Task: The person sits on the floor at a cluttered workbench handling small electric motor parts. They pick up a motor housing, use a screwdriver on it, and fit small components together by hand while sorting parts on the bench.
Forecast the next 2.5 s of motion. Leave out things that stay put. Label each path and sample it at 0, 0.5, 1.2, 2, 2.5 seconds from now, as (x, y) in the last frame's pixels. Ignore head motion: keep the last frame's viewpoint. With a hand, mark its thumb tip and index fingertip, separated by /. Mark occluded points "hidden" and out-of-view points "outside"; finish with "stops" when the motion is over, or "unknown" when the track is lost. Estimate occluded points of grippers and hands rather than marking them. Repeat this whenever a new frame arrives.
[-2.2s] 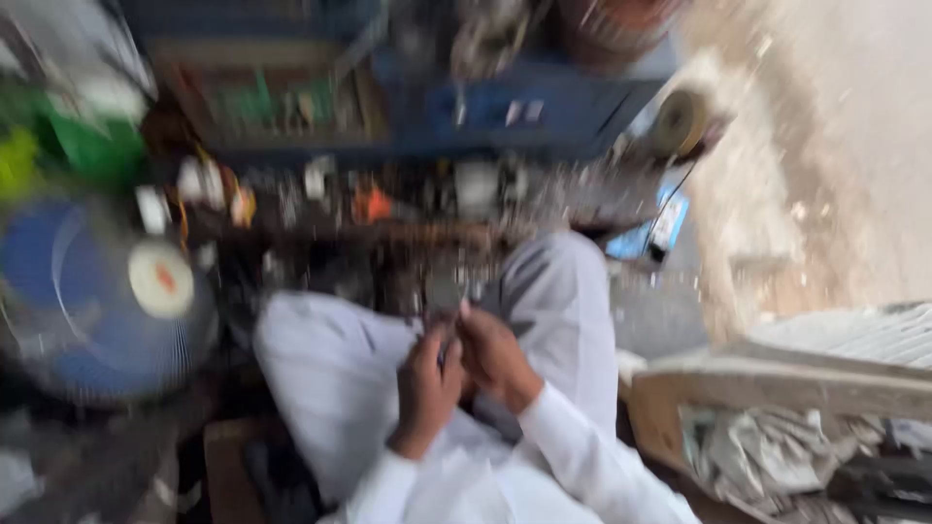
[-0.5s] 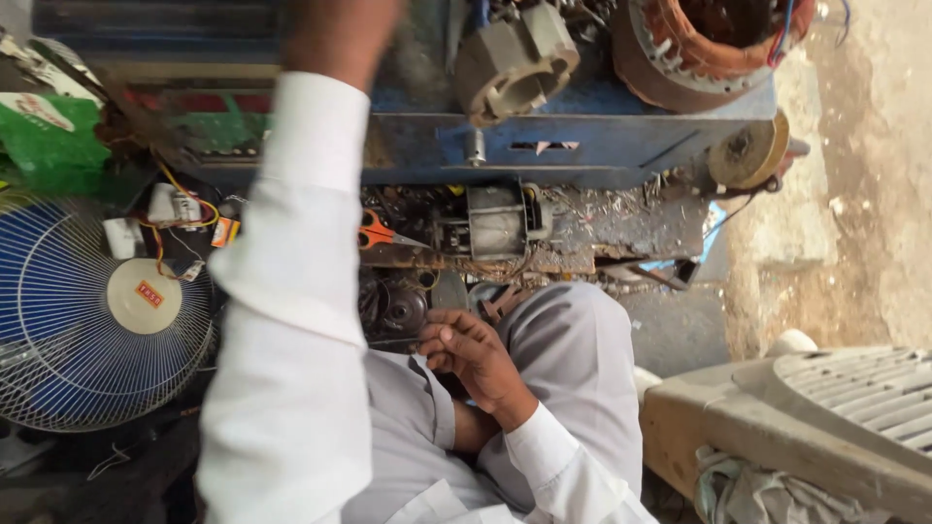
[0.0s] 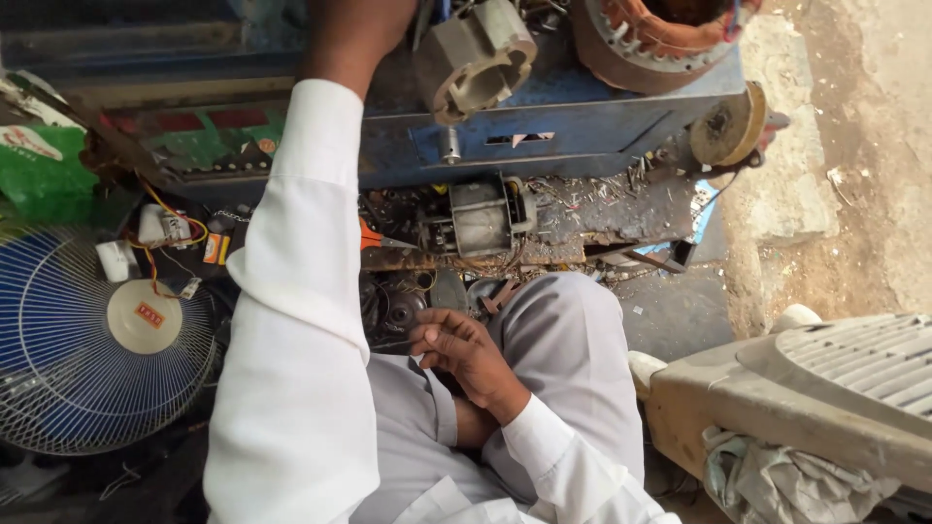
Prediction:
right hand: (431, 329)/(418, 315) (427, 336)/(417, 318) (610, 232)/(619, 219) (651, 208)/(664, 198) (501, 300)/(500, 289)

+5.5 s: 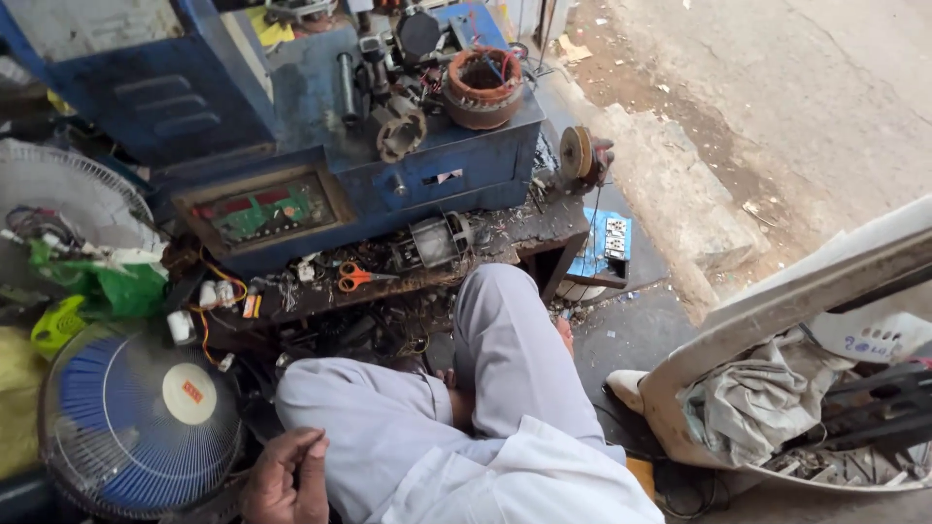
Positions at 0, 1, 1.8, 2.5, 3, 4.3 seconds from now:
left hand: (322, 443)/(316, 435) (352, 449)/(354, 432) (424, 414)/(419, 396) (427, 406)/(422, 401) (427, 410)/(421, 401) (359, 195)/(358, 192)
right hand: (912, 426)/(902, 398) (632, 333)/(622, 319) (435, 396)/(436, 403) (439, 391)/(439, 400) (439, 392)/(435, 398) (397, 332)/(394, 325)

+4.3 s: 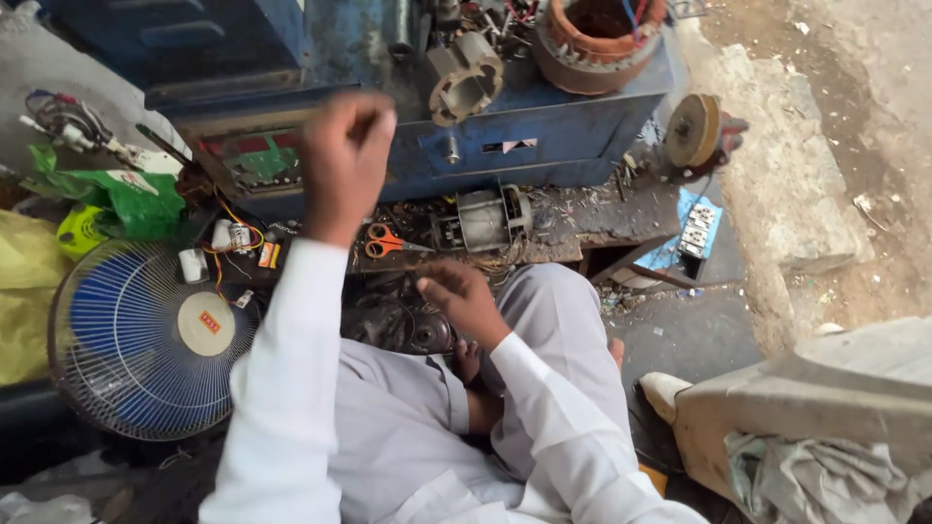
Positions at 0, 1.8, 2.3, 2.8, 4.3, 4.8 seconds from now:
grey metal stator core: (463, 79) (459, 96) (450, 102) (452, 94) (466, 79) (466, 79)
small white insulation paper piece: hidden (491, 103) (495, 134) (500, 169) (477, 202) (475, 189)
left hand: (387, 114)/(386, 108) (434, 87)/(424, 109) (444, 110)/(424, 123) (438, 98)/(404, 94) (478, 206)/(478, 184) (464, 185)/(465, 177)
right hand: (423, 285)/(419, 274) (483, 103)/(491, 91) (489, 102)/(493, 105) (516, 166)/(518, 156) (483, 204)/(490, 193) (474, 209)/(484, 172)

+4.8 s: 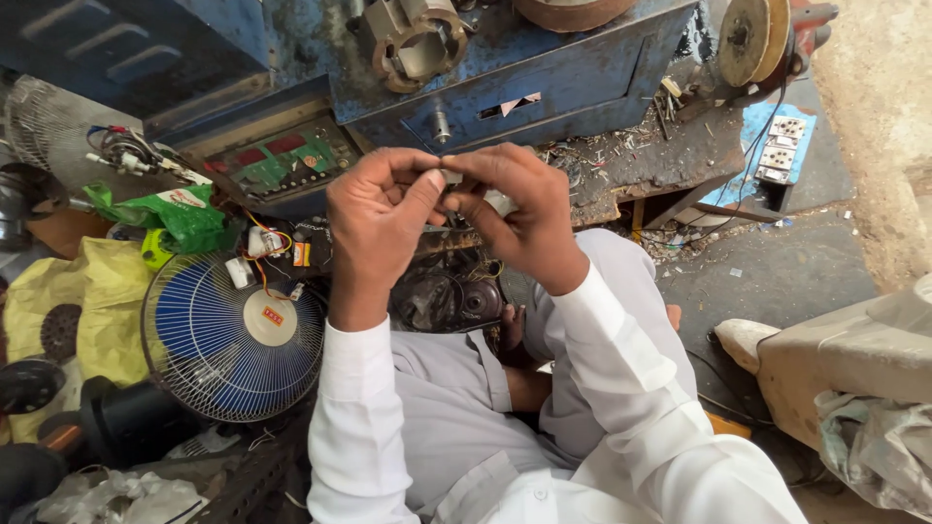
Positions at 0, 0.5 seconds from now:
small white insulation paper piece: (447, 176) (461, 157)
left hand: (436, 171)/(437, 162) (448, 160)/(446, 142)
right hand: (448, 201)/(449, 157) (454, 181)/(459, 144)

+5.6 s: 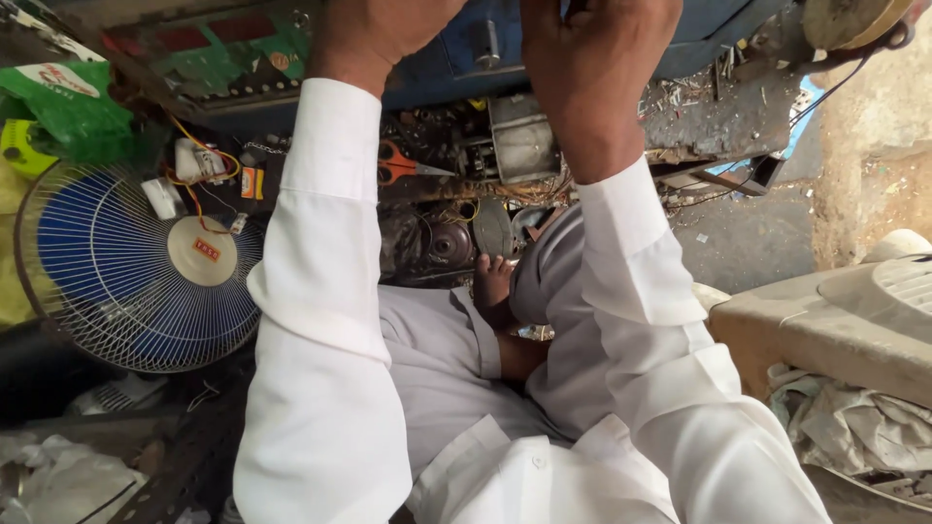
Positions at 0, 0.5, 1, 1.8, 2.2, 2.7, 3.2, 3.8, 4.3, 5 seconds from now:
right hand: outside/(565, 5) outside (537, 33)/outside (526, 52)/outside (478, 242)/(508, 190) (469, 212)/(464, 183) (459, 209)/(452, 193) (467, 213)/(459, 195) (474, 204)/(470, 186) (465, 194)/(460, 181)

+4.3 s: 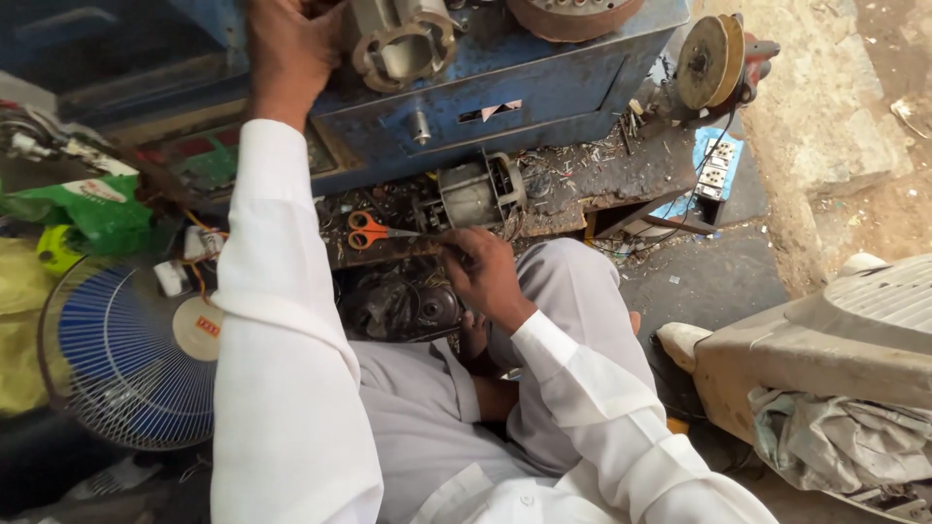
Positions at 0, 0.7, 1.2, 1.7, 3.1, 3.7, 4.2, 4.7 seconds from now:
thin blue-handled screwdriver: hidden hidden hidden hidden (403, 172) (454, 114) (448, 113) (479, 200)
right hand: (446, 252)/(441, 237) (438, 245)/(432, 234) (437, 245)/(434, 234) (436, 242)/(434, 231) (445, 243)/(442, 231) (445, 242)/(448, 234) (441, 247)/(451, 232) (499, 212)/(470, 213)

